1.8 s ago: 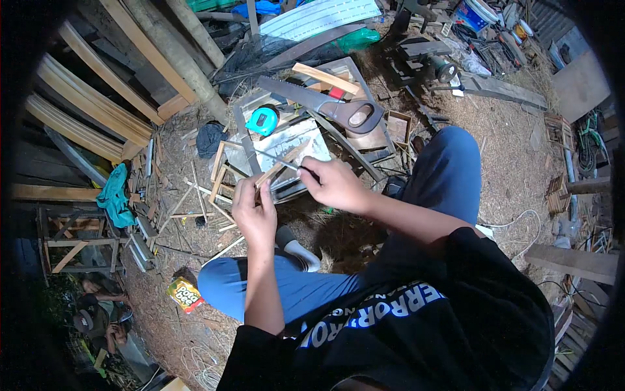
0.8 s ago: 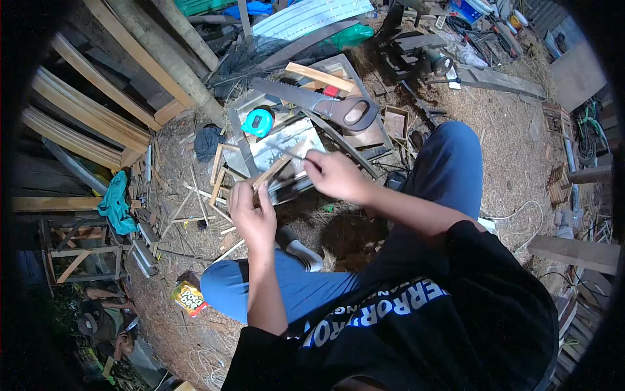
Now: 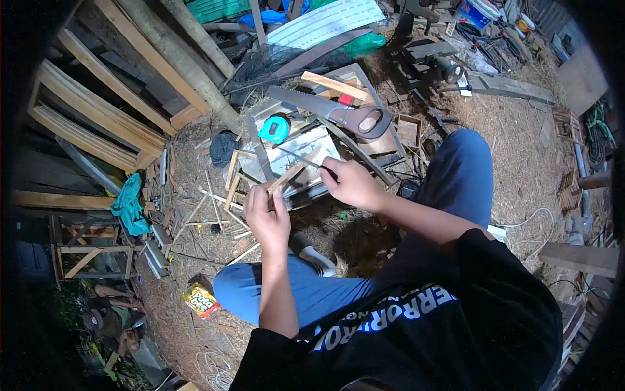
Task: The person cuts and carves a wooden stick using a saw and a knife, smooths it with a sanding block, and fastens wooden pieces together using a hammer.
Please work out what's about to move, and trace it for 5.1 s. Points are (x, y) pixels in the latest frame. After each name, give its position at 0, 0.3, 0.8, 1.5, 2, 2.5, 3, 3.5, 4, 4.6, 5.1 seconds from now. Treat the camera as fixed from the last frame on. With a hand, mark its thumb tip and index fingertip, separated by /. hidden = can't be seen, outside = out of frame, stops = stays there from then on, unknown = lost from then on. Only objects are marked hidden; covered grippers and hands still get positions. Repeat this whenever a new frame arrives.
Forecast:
knife with a dark handle: (309, 162) (322, 155) (308, 162) (290, 172) (306, 160) (304, 167) (304, 180) (315, 171) (352, 112) (337, 66) (335, 78)
short pale wooden stick: (293, 171) (291, 172) (291, 172) (294, 168) (292, 170) (285, 176) (285, 176) (287, 177) (287, 172) (305, 160) (307, 156)
short orange-brown wooden slat: (335, 85) (335, 85) (335, 85) (335, 85) (335, 85) (335, 85) (335, 85) (335, 85) (335, 85) (326, 80) (309, 119)
left hand: (278, 188)/(273, 190) (277, 187)/(272, 189) (275, 188)/(273, 190) (275, 185)/(269, 189) (273, 185)/(266, 187) (266, 187)/(263, 191) (264, 190)/(268, 203) (267, 190)/(270, 204) (260, 189)/(257, 199) (283, 172)/(262, 169) (275, 156)/(259, 145)
right hand: (322, 173)/(328, 174) (329, 163)/(335, 166) (320, 171)/(326, 173) (310, 184)/(315, 178) (317, 171)/(324, 171) (319, 179)/(328, 175) (319, 187)/(325, 186) (324, 183)/(331, 182) (349, 122)/(360, 124) (346, 89)/(352, 77) (343, 117)/(347, 108)

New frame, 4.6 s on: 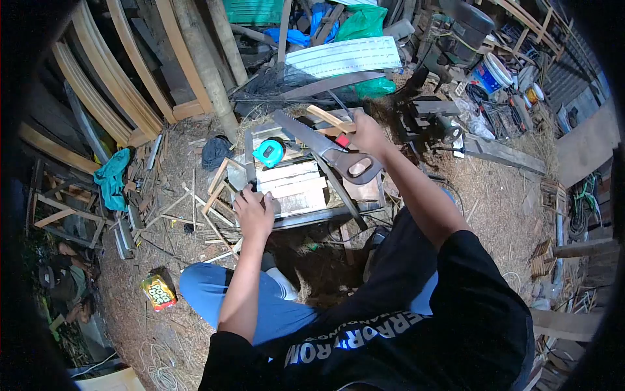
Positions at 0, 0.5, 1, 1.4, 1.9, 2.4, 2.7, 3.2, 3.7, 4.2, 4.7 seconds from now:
knife with a dark handle: (344, 108) (338, 121) (329, 126) (332, 146) (337, 159) (323, 155) (326, 155) (325, 159) (328, 164) (312, 166) (310, 167)
short orange-brown wooden slat: (330, 118) (305, 154) (291, 175) (295, 188) (287, 186) (290, 187) (290, 188) (291, 188) stops
left hand: (268, 195)/(249, 188) (265, 181)/(253, 167) (253, 184)/(257, 182) (261, 198)/(264, 200) (250, 195)/(246, 191) (254, 198)/(251, 196) (256, 198)/(253, 195) (256, 198)/(252, 195) (257, 197)/(253, 196) (267, 204)/(263, 190) (266, 203)/(264, 192)
right hand: (346, 132)/(354, 121) (336, 160)/(342, 152) (326, 167)/(332, 153) (329, 177)/(331, 160) (330, 175)/(331, 164) (332, 180)/(331, 171) (331, 181)/(333, 170) (331, 185)/(333, 177) (328, 183)/(338, 172) (327, 188)/(332, 173) (326, 192)/(331, 175)

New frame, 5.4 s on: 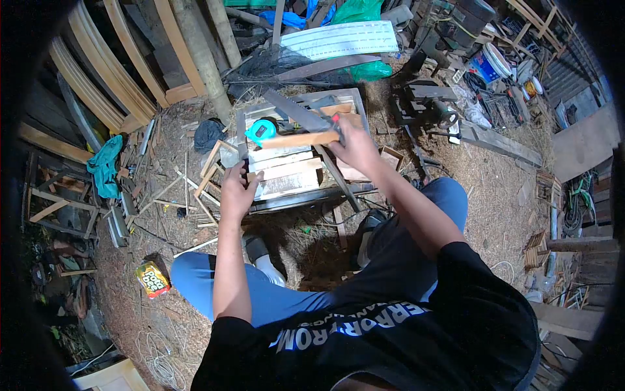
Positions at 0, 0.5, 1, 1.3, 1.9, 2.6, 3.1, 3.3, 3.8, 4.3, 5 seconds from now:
knife with a dark handle: (331, 121) (338, 105) (339, 105) (336, 114) (321, 158) (319, 151) (319, 151) (319, 151) (319, 151) (319, 151) hidden
short pale wooden stick: (289, 170) (288, 179) (286, 179) (291, 181) (287, 175) (283, 175) (293, 171) (296, 168) (292, 166) (285, 166) (268, 182)
short orange-brown wooden slat: (300, 140) (317, 126) (314, 126) (315, 128) (315, 128) (313, 127) (310, 138) stops
grey sanding block: (323, 102) (323, 102) (323, 102) (323, 102) (323, 102) (323, 102) (323, 102) (320, 102) (328, 95) (319, 96) (295, 157)
left hand: (259, 177)/(245, 163) (258, 188)/(247, 182) (256, 191)/(250, 182) (265, 191)/(261, 180) (267, 193)/(262, 180) (263, 191)/(257, 180) (272, 187)/(268, 174) (274, 182)/(269, 169) (269, 181)/(266, 170) (263, 186)/(260, 174) (259, 199)/(257, 194)
right hand: (332, 146)/(337, 126) (348, 134)/(355, 123) (347, 132)/(357, 124) (337, 138)/(350, 134) (331, 167)/(335, 160) (336, 140)/(338, 118) (334, 106)/(329, 97) (328, 107)/(318, 98) (336, 95)/(333, 88) (322, 99)/(329, 92) (293, 168)/(305, 153)

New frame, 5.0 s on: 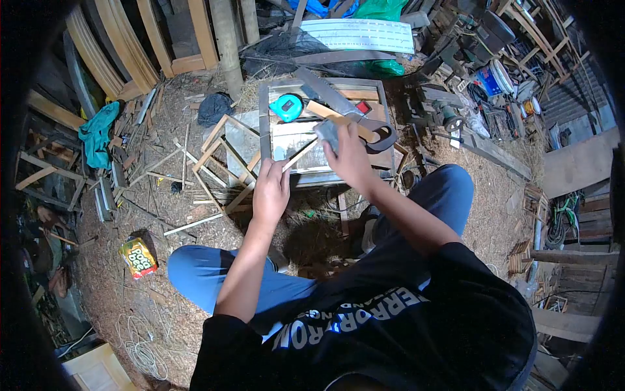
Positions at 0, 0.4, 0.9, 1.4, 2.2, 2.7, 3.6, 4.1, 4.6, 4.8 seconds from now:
short pale wooden stick: (299, 155) (290, 164) (295, 159) (307, 151) (312, 152) (400, 142) (393, 108) (401, 114) (354, 80) (322, 94)
grey sanding block: (328, 134) (309, 152) (316, 146) (333, 128) (345, 123) (461, 133) (433, 93) (434, 101) (423, 89) (402, 99)
left hand: (287, 172)/(285, 166) (289, 169)/(286, 166) (290, 168)/(288, 165) (292, 168)/(290, 163) (297, 166)/(296, 160) (389, 153)/(385, 138) (388, 103)/(391, 109) (394, 111)/(394, 115) (336, 99)/(337, 108) (311, 116)/(314, 115)
right hand: (325, 145)/(339, 132) (313, 158)/(322, 142) (314, 159)/(325, 141) (327, 141)/(335, 123) (340, 136)/(348, 118) (450, 140)/(466, 120) (422, 103)/(432, 82) (428, 107)/(438, 89) (420, 92)/(422, 90) (401, 96)/(404, 100)

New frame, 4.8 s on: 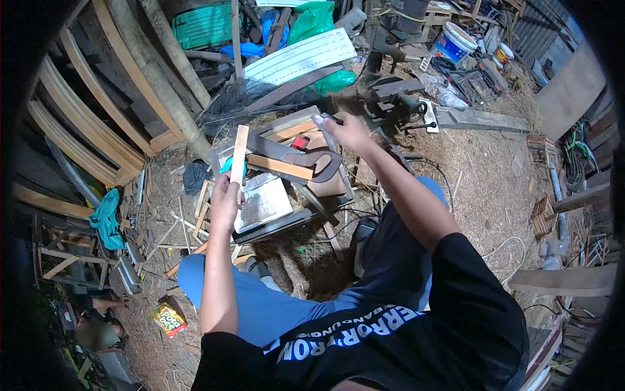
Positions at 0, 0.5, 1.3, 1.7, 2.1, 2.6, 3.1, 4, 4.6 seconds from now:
short pale wooden stick: (238, 157) (273, 159) (362, 147) (372, 144) (347, 121) (298, 119) (290, 125) stops
grey sanding block: (326, 121) (346, 126) (380, 161) (379, 158) (367, 166) (366, 156) hidden hidden hidden
left hand: (237, 181)/(242, 177) (261, 178)/(261, 162) (353, 139)/(357, 131) (365, 130)/(369, 126) (330, 114)/(331, 109) (269, 119)/(270, 115) (262, 116)/(261, 113) (165, 236)/(165, 232) (187, 293)/(187, 289)
right hand: (322, 120)/(335, 118) (343, 114)/(342, 123) (398, 135)/(390, 137) (387, 155)/(383, 153) (360, 174)/(361, 164) (365, 163)/(367, 149) (336, 119)/(331, 112) (237, 180)/(230, 175) (208, 254)/(206, 251)

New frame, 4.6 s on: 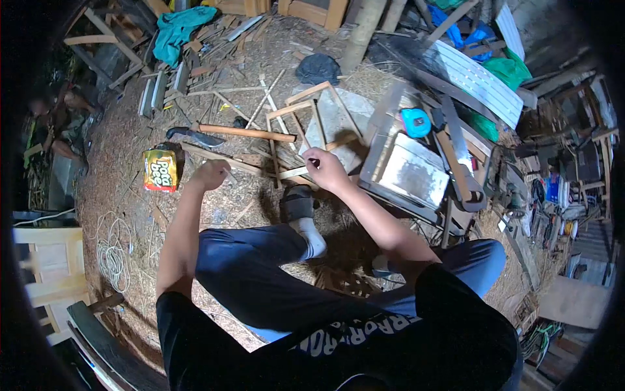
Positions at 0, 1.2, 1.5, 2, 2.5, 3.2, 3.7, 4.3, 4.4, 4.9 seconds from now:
short orange-brown wooden slat: (453, 164) (453, 164) (453, 164) (453, 164) (453, 164) (453, 164) (453, 164) (460, 163) (460, 164) (503, 186)
handsaw with a brown handle: (461, 152) (461, 152) (461, 152) (461, 152) (461, 152) (469, 164) (465, 157) (467, 159) (467, 160) (507, 173)
long light wooden stick: (229, 161) (243, 156) (255, 136) (330, 118) (374, 145) (339, 160) (349, 162) (352, 161) (352, 160) (358, 161)
thin pale wooden strip: (230, 177) (233, 164) (250, 179) stops
left hand: (224, 173)/(227, 167) (220, 170)/(221, 163) (237, 151)/(234, 125) (319, 129)/(322, 121) (399, 173)/(409, 155) (389, 188)/(395, 167) (386, 190)/(391, 168) (388, 189)/(395, 168) (387, 190)/(392, 169) (398, 190)/(407, 171)
right hand: (305, 161)/(304, 156) (262, 163)/(266, 152) (292, 151)/(294, 141) (433, 175)/(436, 160) (478, 206)/(481, 203) (461, 200)/(477, 190) (453, 191)/(481, 182) (457, 190)/(473, 189) (460, 190)/(473, 190) (496, 204)/(497, 211)

